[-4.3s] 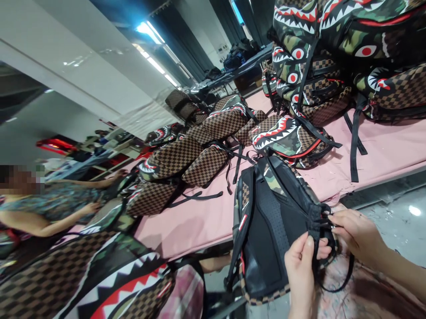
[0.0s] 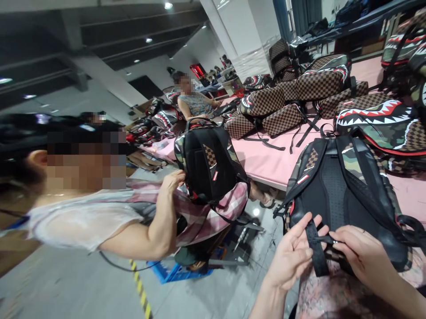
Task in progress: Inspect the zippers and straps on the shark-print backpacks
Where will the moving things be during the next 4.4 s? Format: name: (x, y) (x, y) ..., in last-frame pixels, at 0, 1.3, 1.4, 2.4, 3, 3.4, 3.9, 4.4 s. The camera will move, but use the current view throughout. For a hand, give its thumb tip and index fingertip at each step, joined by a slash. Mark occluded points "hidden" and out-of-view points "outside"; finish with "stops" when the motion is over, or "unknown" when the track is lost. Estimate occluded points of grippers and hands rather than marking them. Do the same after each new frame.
black thread snips: (333, 240) (345, 232) (345, 234) (356, 245) (335, 214) (300, 191) (302, 193) (305, 195)
left hand: (316, 256)/(311, 216) (332, 235)/(335, 246) (333, 236)/(335, 247) (320, 251)/(318, 272) (275, 195)/(278, 191) (283, 182)/(287, 181) (288, 197)/(289, 193) (289, 192)/(293, 197)
right hand: (342, 244)/(331, 241) (357, 237)/(346, 230) (357, 239)/(346, 232) (361, 247)/(353, 250) (320, 212)/(318, 214) (293, 192)/(289, 191) (294, 198)/(293, 199) (298, 202)/(302, 199)

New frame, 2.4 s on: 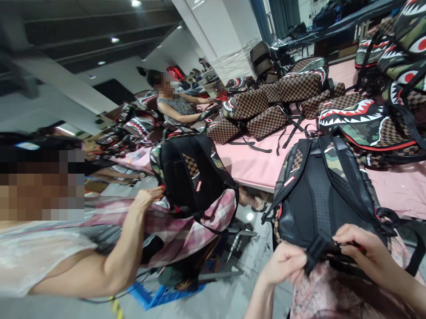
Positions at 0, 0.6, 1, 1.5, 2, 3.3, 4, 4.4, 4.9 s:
checkered shark-print backpack: (326, 202) (322, 201) (319, 198) (321, 195) (324, 196) stops
black thread snips: (339, 245) (319, 215) (286, 194) (288, 197) (291, 198) (296, 208) (297, 209) (295, 206) (298, 209)
left hand: (305, 255)/(305, 277) (261, 201)/(264, 196) (267, 188)/(272, 186) (274, 202)/(275, 197) (273, 198)/(279, 202) (284, 206)/(287, 207) (283, 207)/(285, 207) (286, 207)/(287, 207) (278, 202)/(274, 214)
right hand: (344, 245)/(337, 250) (305, 215)/(304, 216) (278, 197)/(275, 195) (280, 202)/(280, 203) (284, 206)/(288, 203) (299, 209)/(296, 213) (299, 210)/(295, 212) (298, 208)/(294, 211) (301, 212)/(299, 208)

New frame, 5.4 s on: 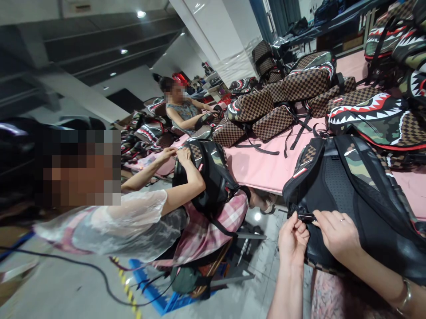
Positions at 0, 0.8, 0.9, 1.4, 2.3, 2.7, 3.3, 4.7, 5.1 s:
checkered shark-print backpack: (347, 206) (346, 207) (341, 208) (332, 197) (325, 176) (323, 178) (323, 176) (334, 156) (365, 149)
black thread snips: (311, 217) (329, 211) (330, 212) (383, 192) (311, 146) (314, 147) (303, 149) outside (422, 169)
left hand: (297, 211)/(294, 224) (279, 212)/(278, 211) (273, 211)/(275, 208) (280, 179)/(287, 179) (297, 143)/(299, 145) (286, 147)/(288, 140) (291, 151)/(294, 151) (254, 118)/(254, 113) (317, 87)/(319, 65)
right hand: (316, 221)/(313, 213) (327, 213)/(322, 210) (328, 216)/(324, 212) (372, 198)/(372, 187) (313, 147)/(311, 147) (314, 148)/(313, 149) (306, 149)/(304, 149) (408, 170)/(414, 149) (378, 186)/(383, 165)

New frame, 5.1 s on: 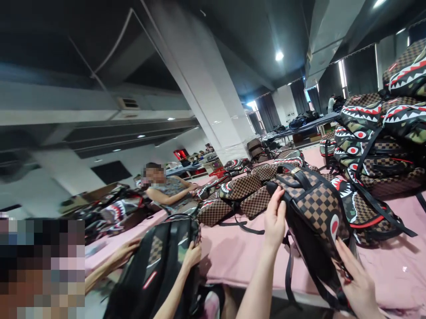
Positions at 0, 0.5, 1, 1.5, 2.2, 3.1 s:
checkered shark-print backpack: (318, 237) (314, 230) (315, 224) (311, 226) (309, 229) (306, 245)
black thread snips: (359, 251) (344, 248) (318, 208) (321, 231) (333, 169) (319, 221)
left hand: (281, 203)/(281, 192) (296, 197)/(296, 199) (295, 192)/(298, 197) (262, 174)/(269, 176) (347, 265)/(348, 250) (288, 235)/(292, 238)
right hand: (346, 270)/(338, 248) (348, 255)/(336, 238) (315, 210)/(312, 206) (319, 236)/(319, 221) (326, 171)/(326, 172) (325, 228)/(317, 216)

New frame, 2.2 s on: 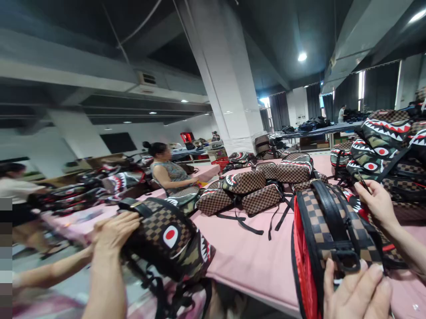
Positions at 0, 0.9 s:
checkered shark-print backpack: (334, 248) (339, 270)
black thread snips: (364, 184) (354, 244)
left hand: (384, 304)/(388, 285) (316, 253)/(320, 257)
right hand: (357, 186)/(354, 186) (363, 254)/(352, 237)

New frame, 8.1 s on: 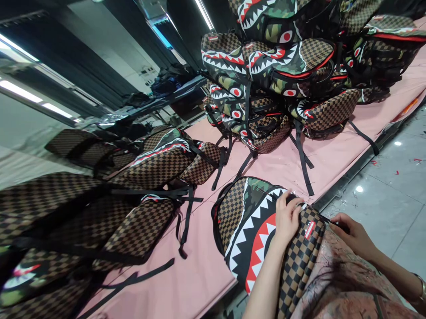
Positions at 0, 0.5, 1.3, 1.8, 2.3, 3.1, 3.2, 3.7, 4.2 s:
black thread snips: (335, 223) (338, 227) (327, 214) (321, 214) (318, 220) (314, 237) (315, 238) (325, 256) (323, 257)
left hand: (300, 208)/(305, 202) (310, 217)/(314, 220) (296, 234)/(297, 243) (299, 241)/(303, 248) (298, 242)/(303, 246) (296, 242)/(302, 248) stops
right hand: (332, 226)/(330, 227) (334, 231)/(330, 230) (330, 214)/(323, 213) (324, 214)/(319, 214) (320, 220)/(315, 220) (318, 235)/(315, 235) (322, 237)/(317, 236) (329, 262)/(322, 255) (323, 263)/(320, 259)

